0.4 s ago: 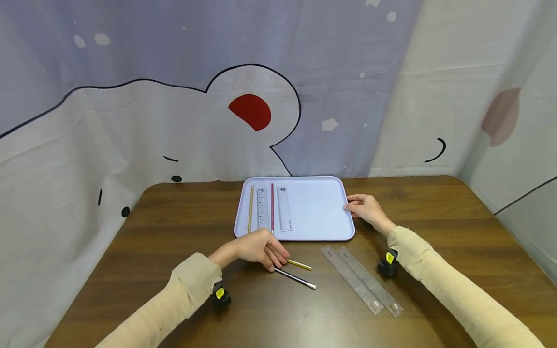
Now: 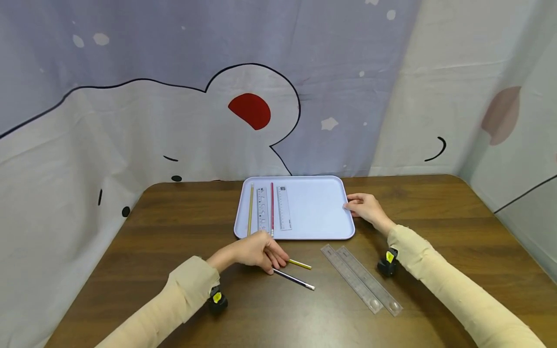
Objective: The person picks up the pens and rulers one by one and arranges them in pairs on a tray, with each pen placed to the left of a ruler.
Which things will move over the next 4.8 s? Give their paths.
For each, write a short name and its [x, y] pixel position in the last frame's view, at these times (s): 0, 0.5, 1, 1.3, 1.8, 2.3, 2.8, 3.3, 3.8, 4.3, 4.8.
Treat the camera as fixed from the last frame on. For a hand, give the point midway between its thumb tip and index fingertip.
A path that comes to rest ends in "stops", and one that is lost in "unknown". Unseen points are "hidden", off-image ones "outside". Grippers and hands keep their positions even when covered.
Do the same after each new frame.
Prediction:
dark blue pencil: [278, 272] [278, 274] [282, 272] [286, 274] [290, 270] [294, 270] [295, 263] [297, 251] [298, 240] [297, 227] [294, 218]
left hand: [279, 266] [278, 271] [283, 268] [287, 268] [291, 260] [294, 260] [295, 250] [296, 240] [296, 229] [295, 218] [291, 208]

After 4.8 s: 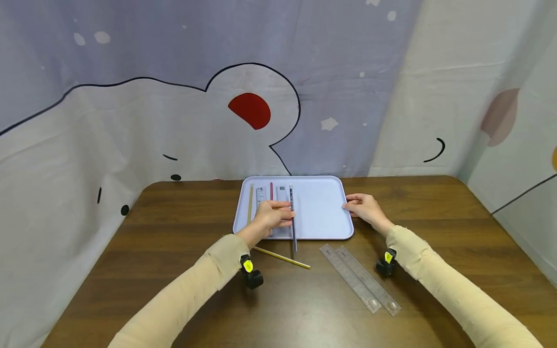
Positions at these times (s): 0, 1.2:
dark blue pencil: [293, 217] [292, 206]

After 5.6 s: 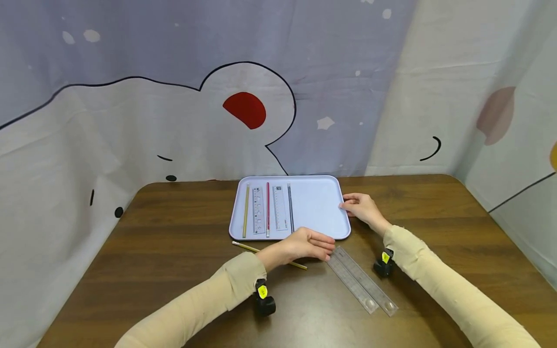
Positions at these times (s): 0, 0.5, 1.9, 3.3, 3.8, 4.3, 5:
clear plastic ruler: [346, 277] [346, 277] [340, 283] [337, 288] [339, 285] [343, 274] [344, 263]
yellow pencil: [269, 255] [269, 255] [269, 255] [269, 260] [267, 262] [262, 273] [255, 290]
left hand: [328, 249] [325, 255] [333, 269] [330, 279] [332, 276] [334, 267] [333, 259]

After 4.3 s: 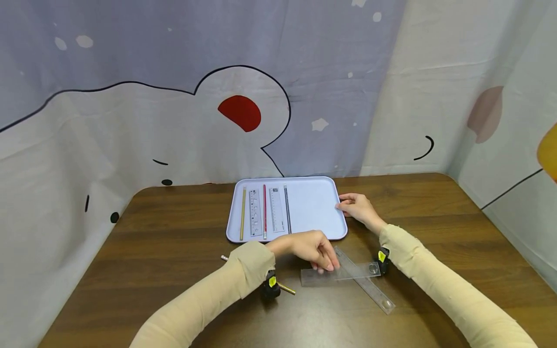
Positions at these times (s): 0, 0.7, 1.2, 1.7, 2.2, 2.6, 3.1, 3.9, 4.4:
clear plastic ruler: [340, 274] [341, 263] [339, 260] [336, 248] [328, 232] [317, 215] [307, 206] [301, 207] [300, 207]
yellow pencil: [259, 275] [253, 292] [245, 302] [238, 313] [234, 323] stops
left hand: [331, 267] [330, 259] [327, 255] [324, 246] [318, 229] [310, 215] [299, 206] [294, 203] [294, 204]

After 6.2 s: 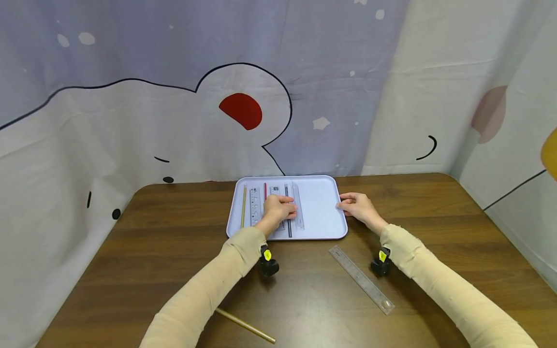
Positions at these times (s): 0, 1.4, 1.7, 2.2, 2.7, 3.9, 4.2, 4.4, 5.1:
left hand: [293, 203] [292, 204] [292, 205] [293, 208] [292, 222] [266, 286] [255, 298] [247, 304] [234, 314]

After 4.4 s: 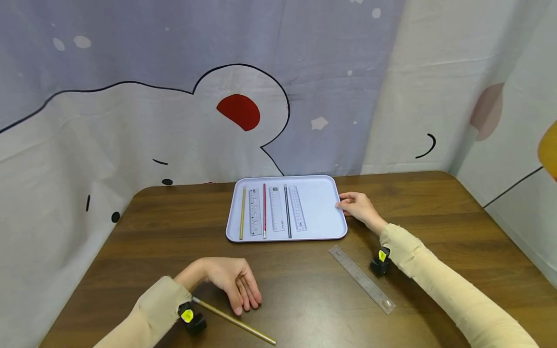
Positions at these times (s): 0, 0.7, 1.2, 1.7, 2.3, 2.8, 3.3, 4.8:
yellow pencil: [233, 320] [233, 320] [232, 322] [233, 322] [236, 321] [242, 307] [257, 294] [286, 268]
left hand: [247, 306] [234, 315] [230, 320] [232, 320] [233, 317] [243, 305] [258, 291] [286, 261]

